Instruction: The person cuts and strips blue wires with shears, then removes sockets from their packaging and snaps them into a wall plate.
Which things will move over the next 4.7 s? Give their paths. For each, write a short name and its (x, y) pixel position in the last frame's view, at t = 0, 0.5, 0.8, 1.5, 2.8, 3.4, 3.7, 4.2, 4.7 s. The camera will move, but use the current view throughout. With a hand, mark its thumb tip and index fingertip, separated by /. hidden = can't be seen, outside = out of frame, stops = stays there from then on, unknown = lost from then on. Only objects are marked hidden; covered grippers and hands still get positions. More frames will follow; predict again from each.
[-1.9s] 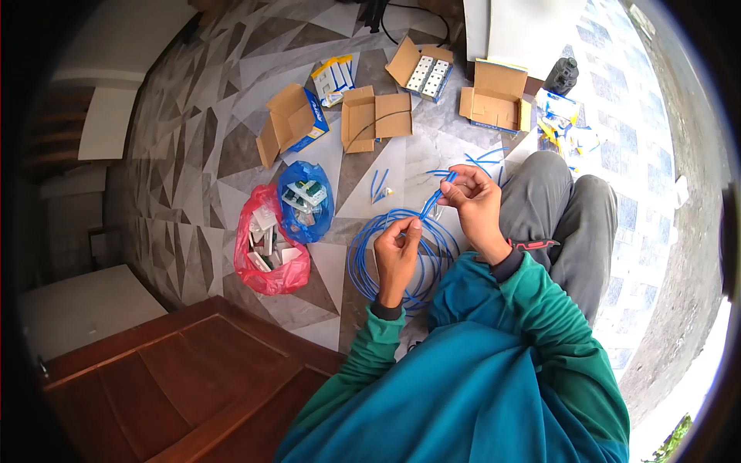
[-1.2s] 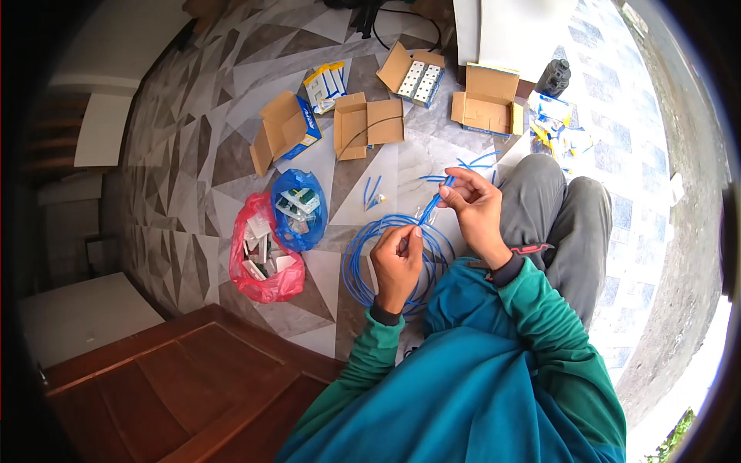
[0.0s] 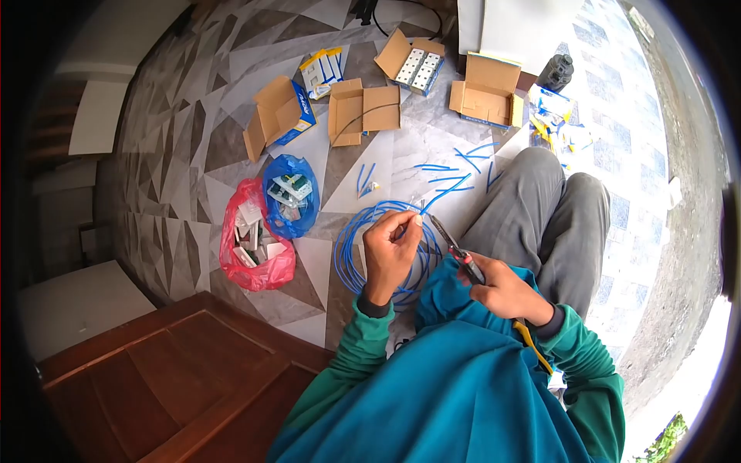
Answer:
short blue wire piece: hidden (471, 200) (473, 199) hidden (493, 202) (492, 218) (490, 169) hidden hidden
red-handled shears: (456, 251) (452, 235) (454, 232) (460, 245) (498, 264) stops
left hand: (418, 219)/(416, 217) (432, 221)/(431, 217) (436, 218)/(435, 216) (359, 232)/(353, 227) (482, 211)/(483, 203) (474, 206)/(472, 191) (391, 179)/(387, 166) (329, 72)/(320, 73) (321, 78)/(307, 90)
right hand: (476, 290)/(458, 262) (467, 274)/(450, 239) (467, 273)/(453, 235) (476, 269)/(480, 228) (491, 204)/(492, 206) (509, 209)/(511, 212) (486, 180)/(492, 160) (594, 235)/(598, 223) (601, 258)/(604, 249)

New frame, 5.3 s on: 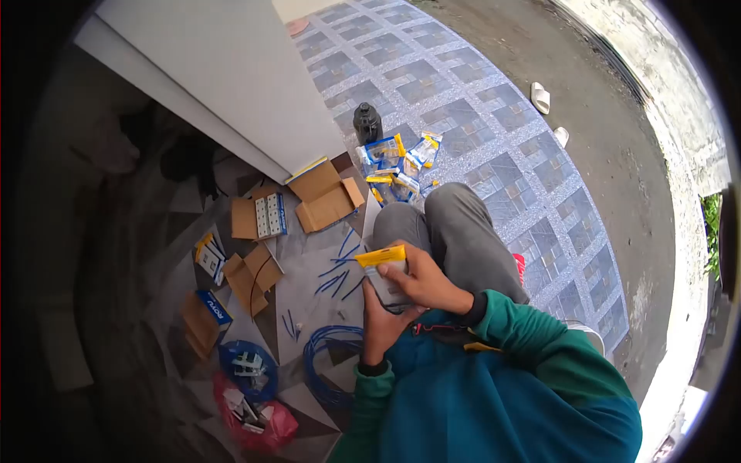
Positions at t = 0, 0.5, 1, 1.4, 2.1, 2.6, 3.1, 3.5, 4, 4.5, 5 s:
blue and yellow plastic packet: (388, 275) (395, 273) (389, 282) (389, 284) (398, 296) (400, 299) (395, 278) (450, 236) (422, 224) (418, 241) (421, 260)
left hand: (421, 301)/(379, 268) (368, 266)/(373, 275) (356, 267)/(352, 263) (369, 275)/(366, 270) (386, 322)/(373, 298) (379, 280)/(376, 278) (375, 278)/(374, 290) (375, 215)/(372, 221) (445, 236)/(410, 202) (440, 253)/(402, 226) (416, 248)/(403, 237)
right hand: (379, 270)/(383, 259) (393, 292)/(398, 242) (421, 294)/(402, 268) (424, 287)/(407, 279) (403, 261)/(401, 257) (389, 279)/(386, 268) (393, 268)/(393, 267) (470, 173)/(470, 170) (435, 203)/(443, 196) (433, 240)/(430, 241) (433, 257)/(435, 250)

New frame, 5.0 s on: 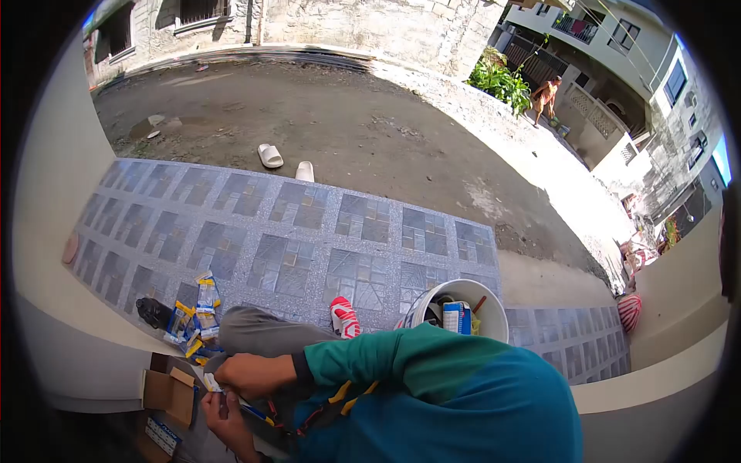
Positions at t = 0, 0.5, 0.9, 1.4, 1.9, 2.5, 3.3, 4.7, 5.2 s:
blue and yellow plastic packet: (237, 399) (234, 412) (239, 415) (234, 417) (235, 422) (239, 415) (237, 416) (250, 444) outside
left hand: (228, 394)/(217, 391) (225, 413)/(218, 414) (222, 409)/(222, 409) (224, 412)/(225, 418) (224, 414)/(224, 416) (228, 414)/(230, 413) (232, 415)/(225, 416) outside/(221, 443) outside
right hand: (237, 393)/(233, 387) (232, 411)/(227, 402) (228, 406)/(225, 400) (235, 406)/(235, 401) (233, 411)/(233, 406) (228, 394)/(231, 398) (231, 402)/(240, 401) (244, 433)/(239, 431) (234, 438)/(224, 432)

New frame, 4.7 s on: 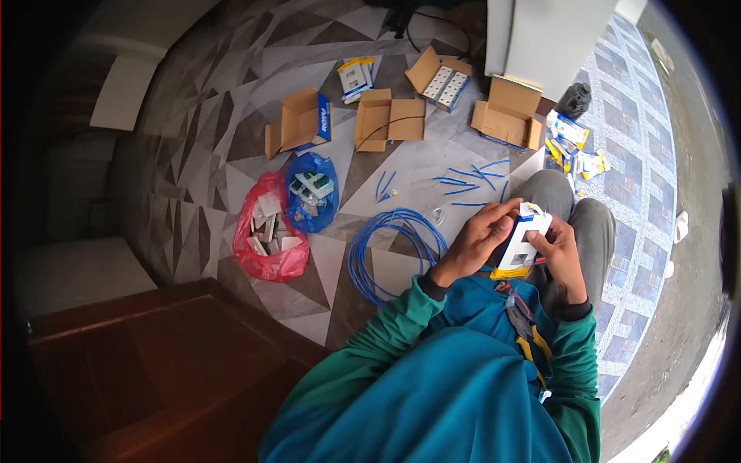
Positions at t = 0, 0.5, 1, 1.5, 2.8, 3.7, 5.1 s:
blue and yellow plastic packet: (520, 242) (458, 202) (414, 214) (559, 140) (566, 137) stops
white wall plate: (522, 241) (493, 208) (530, 202) (562, 260) (546, 222) stops
green and white socket module: hidden hidden hidden hidden hidden (546, 197) (548, 262)
left hand: (509, 221)/(520, 203) (422, 188)/(431, 207) (411, 176)/(403, 190) (547, 173)/(527, 149) (449, 106)/(435, 97) (542, 192)/(536, 192) (547, 260)/(547, 236)
right hand: (527, 234)/(525, 224) (503, 206)/(507, 193) (546, 192)/(540, 182) (575, 241)/(570, 223) (577, 236)/(579, 223) (538, 210)/(546, 180) (541, 273)/(555, 248)

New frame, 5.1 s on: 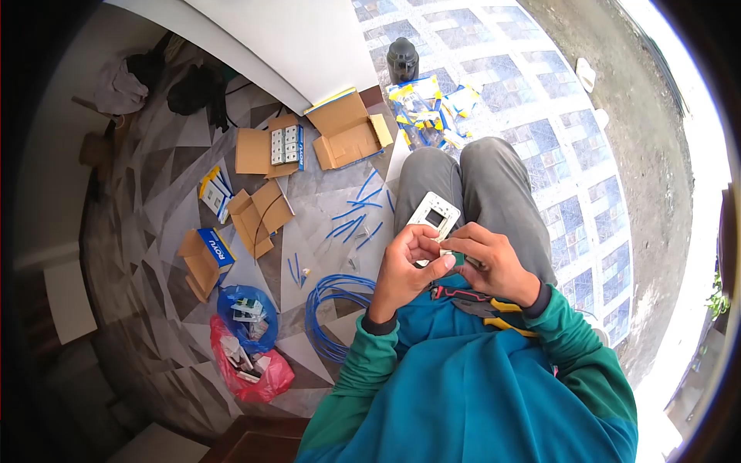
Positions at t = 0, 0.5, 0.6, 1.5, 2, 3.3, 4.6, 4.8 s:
white wall plate: (431, 222) (426, 226) (424, 232) (429, 268) (429, 268) (429, 276) (421, 295) (420, 289)
green and white socket module: (452, 258) (475, 229) (473, 228) (460, 253) (451, 257) (434, 270) (427, 296) (428, 291)
green and white socket module: hidden (499, 242) (498, 254) (493, 258) (491, 264) hidden (471, 287) (470, 282)
left hand: (448, 258)/(436, 232) (430, 229)/(418, 216) (426, 238)/(423, 219) (390, 257)/(437, 234) (383, 256)/(432, 236) (401, 273)/(427, 238) (435, 308)/(423, 265) (431, 302)/(416, 256)
right hand: (453, 271)/(446, 244) (477, 239)/(473, 217) (481, 239)/(469, 218) (462, 264)/(464, 237) (460, 271)/(458, 245) (445, 281)/(438, 262) (440, 308)/(436, 275) (443, 303)/(433, 268)

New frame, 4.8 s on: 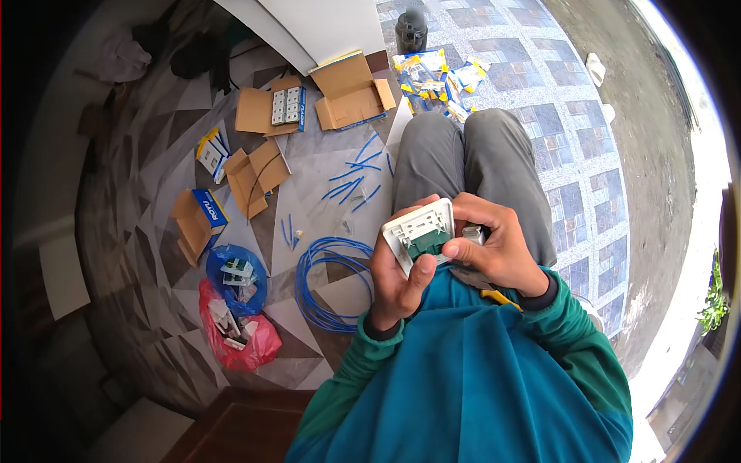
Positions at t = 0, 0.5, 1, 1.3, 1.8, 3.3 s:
white wall plate: (420, 235) (451, 257) (421, 227) (415, 220) stops
green and white socket module: (427, 242) (460, 274) (417, 210) (410, 206) stops
green and white socket module: (472, 235) (476, 222) (479, 212) (458, 234) (450, 236) (464, 221)
left hand: (430, 253)/(416, 205) (427, 284)/(428, 282) (401, 213)/(423, 196) (378, 207)/(417, 192) stops
right hand: (443, 256)/(434, 219) (488, 267)/(480, 268) (464, 218)/(467, 192) (454, 252)/(446, 219) (468, 237)/(450, 212) (453, 240)/(445, 210)

